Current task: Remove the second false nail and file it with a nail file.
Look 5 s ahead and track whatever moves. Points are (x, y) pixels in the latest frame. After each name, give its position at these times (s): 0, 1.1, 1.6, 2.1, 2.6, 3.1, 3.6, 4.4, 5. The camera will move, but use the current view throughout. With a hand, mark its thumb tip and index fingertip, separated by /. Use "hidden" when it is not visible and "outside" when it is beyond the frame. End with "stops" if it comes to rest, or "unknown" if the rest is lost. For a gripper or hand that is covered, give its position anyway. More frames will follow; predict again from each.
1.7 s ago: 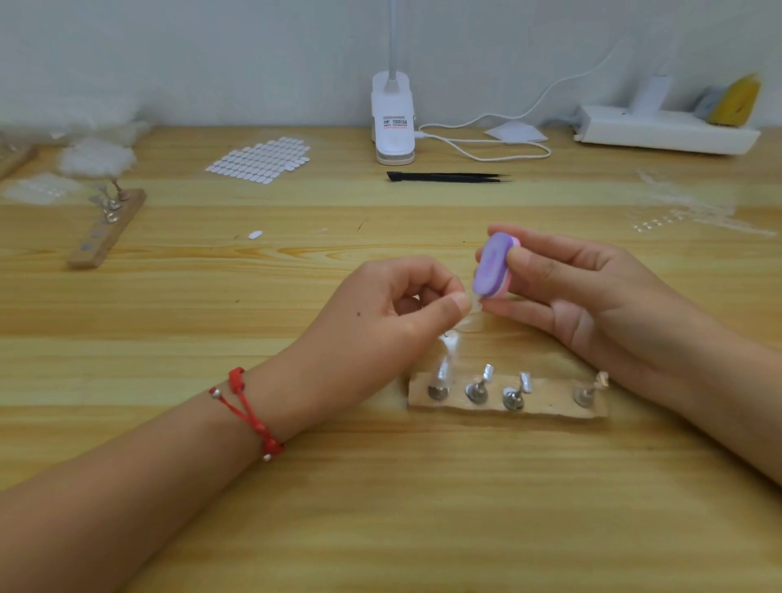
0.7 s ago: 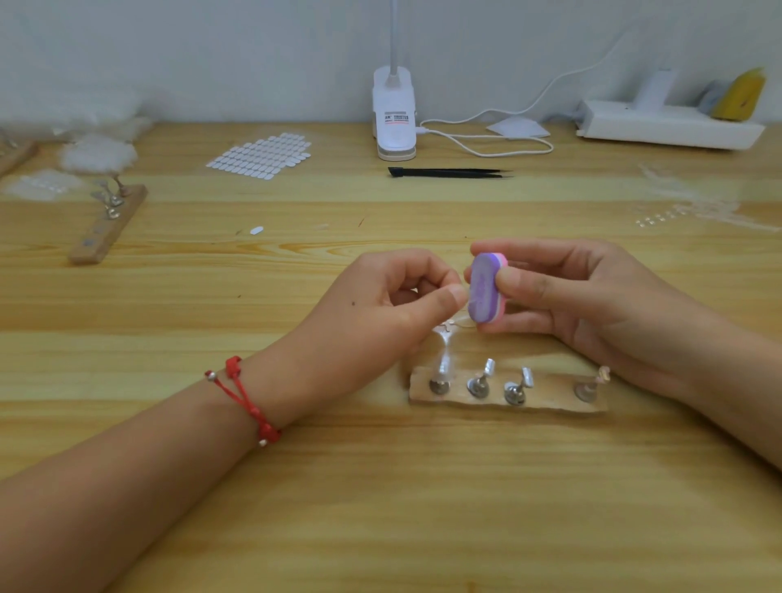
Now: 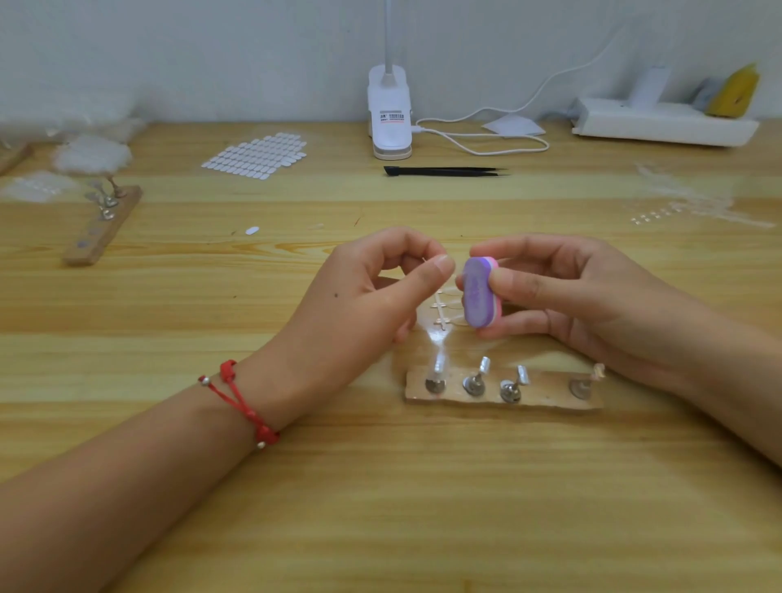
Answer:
purple and pink nail buffer: (481, 292) (480, 294) (480, 291) (481, 288) (481, 288) (481, 287) (522, 260) (526, 270) (482, 287)
clear false nail: (456, 269) (455, 273) (455, 270) (460, 273) (462, 277) (466, 286) (475, 259) (471, 269) (469, 290)
left hand: (452, 260)/(451, 274) (452, 267)/(454, 281) (454, 264)/(452, 280) (459, 268)/(457, 284) (461, 274)/(456, 290) (462, 279)/(457, 293) (470, 261)/(471, 268) (475, 275)/(471, 288) (465, 287)/(463, 307)
right hand: (503, 288)/(463, 268) (500, 284)/(456, 261) (495, 280)/(456, 258) (496, 277)/(459, 256) (495, 277)/(457, 256) (495, 279)/(457, 255) (484, 280)/(478, 270) (513, 246)/(472, 240) (500, 270)/(463, 249)

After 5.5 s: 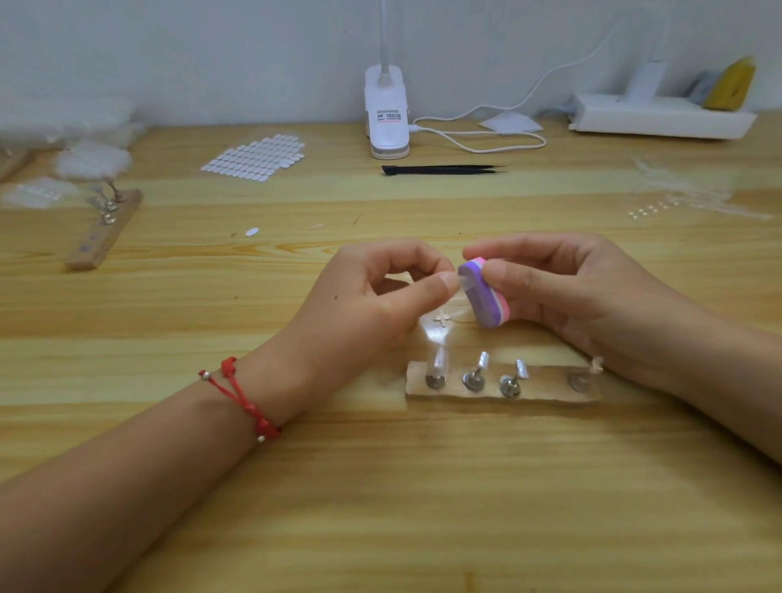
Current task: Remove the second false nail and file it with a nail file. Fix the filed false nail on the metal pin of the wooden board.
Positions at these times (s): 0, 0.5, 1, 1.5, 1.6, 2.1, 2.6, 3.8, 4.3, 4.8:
purple and pink nail buffer: (484, 292) (482, 290) (481, 294) (480, 295) (475, 304) (499, 284) (529, 266) (555, 285) (556, 286) (561, 289)
clear false nail: (464, 282) (472, 293) (447, 265) (469, 295) (455, 279) (440, 240) (474, 270) (484, 355) (482, 361) (477, 374)
left hand: (467, 281)/(454, 300) (475, 289)/(461, 303) (449, 261)/(443, 279) (468, 288)/(463, 305) (454, 274)/(450, 292) (438, 239)/(434, 254) (480, 279)/(474, 286) (500, 388)/(502, 354) (500, 391)/(497, 358) (484, 421)/(484, 372)
right hand: (494, 278)/(458, 261) (496, 278)/(464, 261) (499, 281)/(467, 264) (498, 283)/(471, 268) (489, 294)/(466, 279) (488, 269)/(484, 263) (474, 273)/(469, 288) (503, 242)/(498, 280) (504, 244)/(501, 280) (512, 251)/(509, 278)

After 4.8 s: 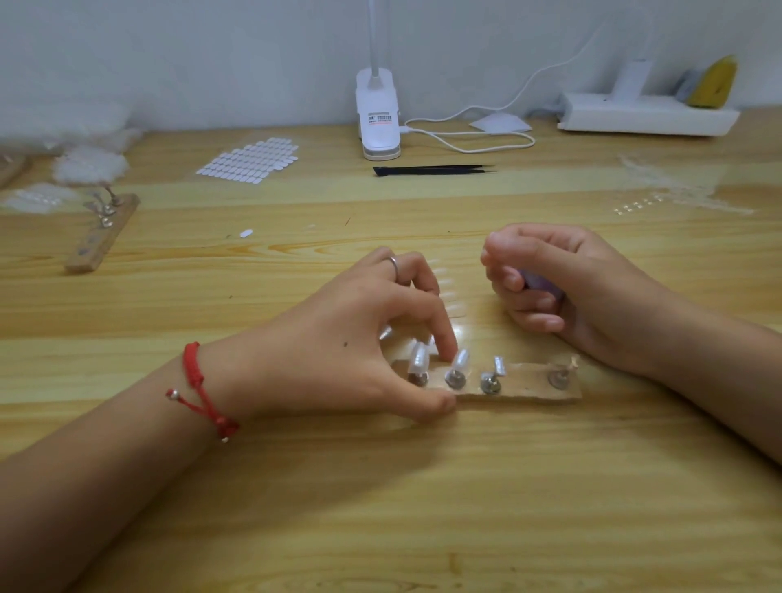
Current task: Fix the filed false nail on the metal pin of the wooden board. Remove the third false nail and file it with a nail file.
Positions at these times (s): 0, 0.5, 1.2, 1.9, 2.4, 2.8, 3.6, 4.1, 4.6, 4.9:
purple and pink nail buffer: (539, 282) (536, 249) (544, 277) (527, 251) (529, 250) (529, 249) (486, 264) (458, 285) (462, 279) (463, 277)
clear false nail: hidden hidden hidden (452, 266) (454, 274) (455, 273) (448, 269) (448, 266) (447, 283) (448, 288)
strip of clear false nails: (445, 290) (445, 290) (427, 286) (469, 275) (473, 278) (475, 278) (436, 312) stops
left hand: (467, 411)/(468, 364) (472, 437)/(468, 363) (424, 294)/(409, 263) (458, 264)/(434, 221) (446, 277)/(426, 237) (457, 277)/(418, 241) (448, 267)/(416, 244) (442, 265)/(411, 246) (446, 277)/(404, 254) (444, 282)/(401, 258)
right hand: (492, 247)/(490, 273) (482, 259)/(494, 275) (487, 247)/(503, 259) (476, 276)/(459, 242) (482, 278)/(465, 240) (480, 276)/(466, 237) (501, 273)/(452, 230) (481, 283)/(438, 242) (486, 281)/(450, 253) (487, 275)/(449, 251)

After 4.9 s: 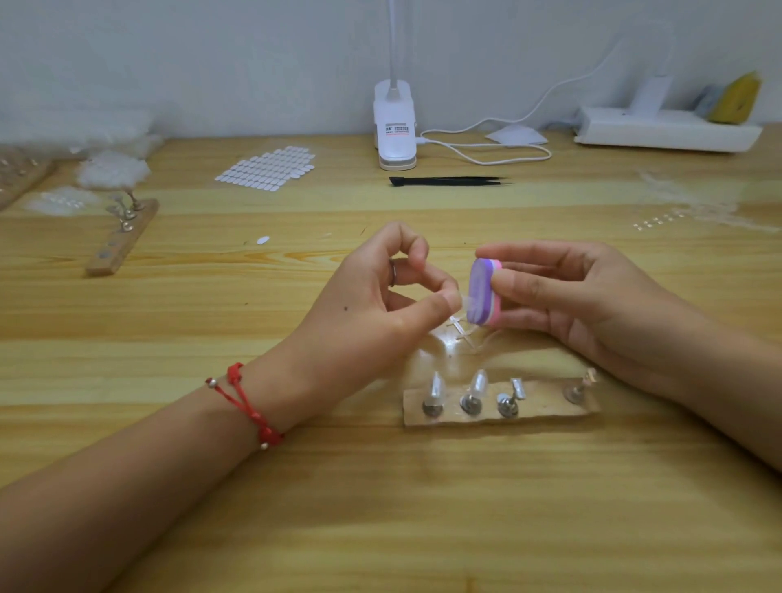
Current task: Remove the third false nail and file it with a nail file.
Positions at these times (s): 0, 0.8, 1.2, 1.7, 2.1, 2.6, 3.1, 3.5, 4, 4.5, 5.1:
purple and pink nail buffer: (484, 291) (480, 303) (480, 302) (480, 304) (480, 302) (481, 303) (479, 303) (478, 305) (479, 307) (482, 289) (479, 297)
clear false nail: (467, 302) (465, 295) (465, 296) (463, 296) (465, 295) (464, 294) (467, 295) (468, 299) (469, 301) (473, 281) (469, 284)
left hand: (462, 296)/(420, 270) (453, 288)/(414, 269) (453, 289)/(414, 268) (454, 291)/(412, 269) (455, 290)/(412, 268) (456, 290)/(410, 268) (459, 293)/(412, 276) (460, 297)/(413, 286) (465, 297)/(411, 292) (466, 276)/(401, 259) (461, 281)/(407, 258)
right hand: (509, 291)/(469, 264) (503, 301)/(462, 273) (503, 303)/(463, 275) (506, 304)/(465, 273) (506, 303)/(465, 274) (506, 304)/(465, 275) (501, 305)/(465, 267) (501, 309)/(465, 269) (502, 313)/(465, 270) (509, 288)/(474, 256) (503, 297)/(466, 265)

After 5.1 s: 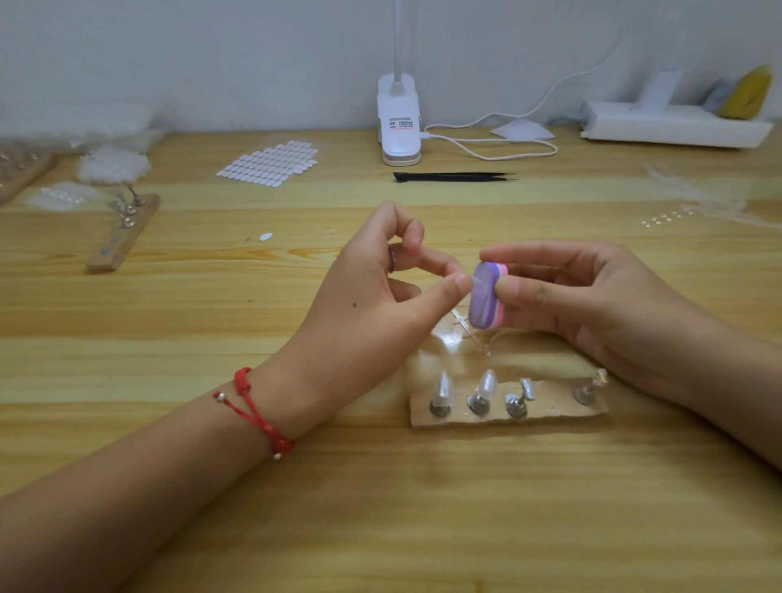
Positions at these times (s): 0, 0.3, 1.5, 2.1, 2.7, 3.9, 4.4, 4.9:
purple and pink nail buffer: (487, 295) (486, 300) (492, 286) (488, 293) (508, 259) (493, 287) (481, 307) (492, 290)
clear false nail: (478, 281) (473, 281) (477, 293) (474, 294) (483, 297) (482, 280) (475, 275) (478, 282)
left hand: (469, 279)/(415, 255) (465, 278)/(412, 252) (466, 284)/(420, 257) (464, 286)/(418, 257) (476, 286)/(427, 256) (491, 269)/(431, 249) (485, 271)/(430, 243) (476, 284)/(431, 247)
right hand: (512, 295)/(475, 263) (511, 299)/(473, 264) (513, 288)/(487, 262) (506, 293)/(479, 264) (527, 264)/(503, 240) (501, 281)/(482, 256) (473, 303)/(466, 275) (492, 290)/(483, 262)

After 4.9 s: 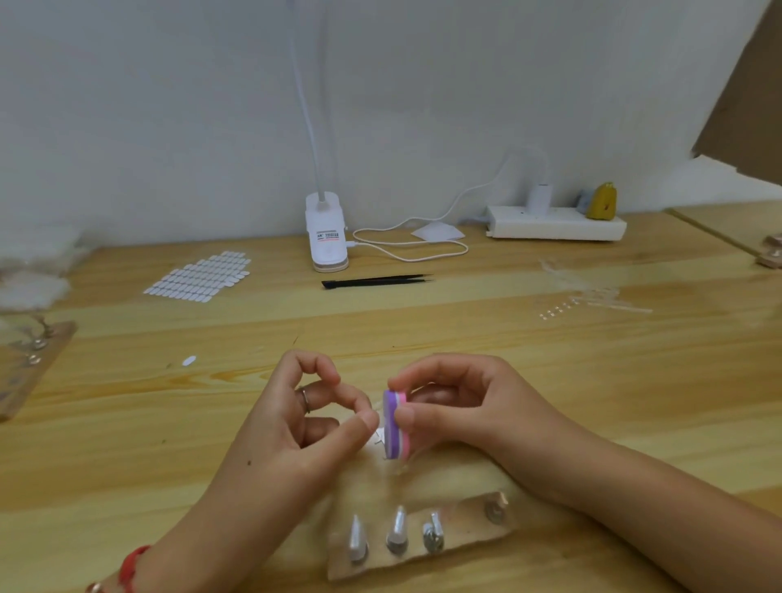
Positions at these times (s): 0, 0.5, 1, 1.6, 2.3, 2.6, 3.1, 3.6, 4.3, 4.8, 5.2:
purple and pink nail buffer: (396, 424) (396, 415) (398, 411) (391, 424) (394, 418) (393, 429) (390, 431) (397, 417) (394, 426) (394, 425) (403, 404)
clear false nail: (381, 419) (383, 416) (386, 420) (377, 409) (382, 414) (373, 399) (371, 399) (395, 424) (373, 397) (381, 406) (388, 425)
left hand: (375, 427)/(338, 385) (393, 421)/(339, 382) (396, 429)/(339, 389) (393, 405)/(330, 385) (391, 408)/(336, 384) (388, 408)/(328, 376) (367, 401)/(326, 372) (403, 415)/(349, 383) (373, 392)/(319, 369) (382, 408)/(328, 381) (386, 416)/(334, 391)
right hand: (396, 424)/(386, 397) (401, 412)/(384, 386) (402, 413)/(386, 383) (399, 412)/(380, 380) (399, 411)/(383, 381) (399, 416)/(379, 384) (398, 424)/(378, 393) (401, 418)/(384, 386) (400, 430)/(386, 399) (408, 422)/(390, 393) (415, 405)/(398, 380)

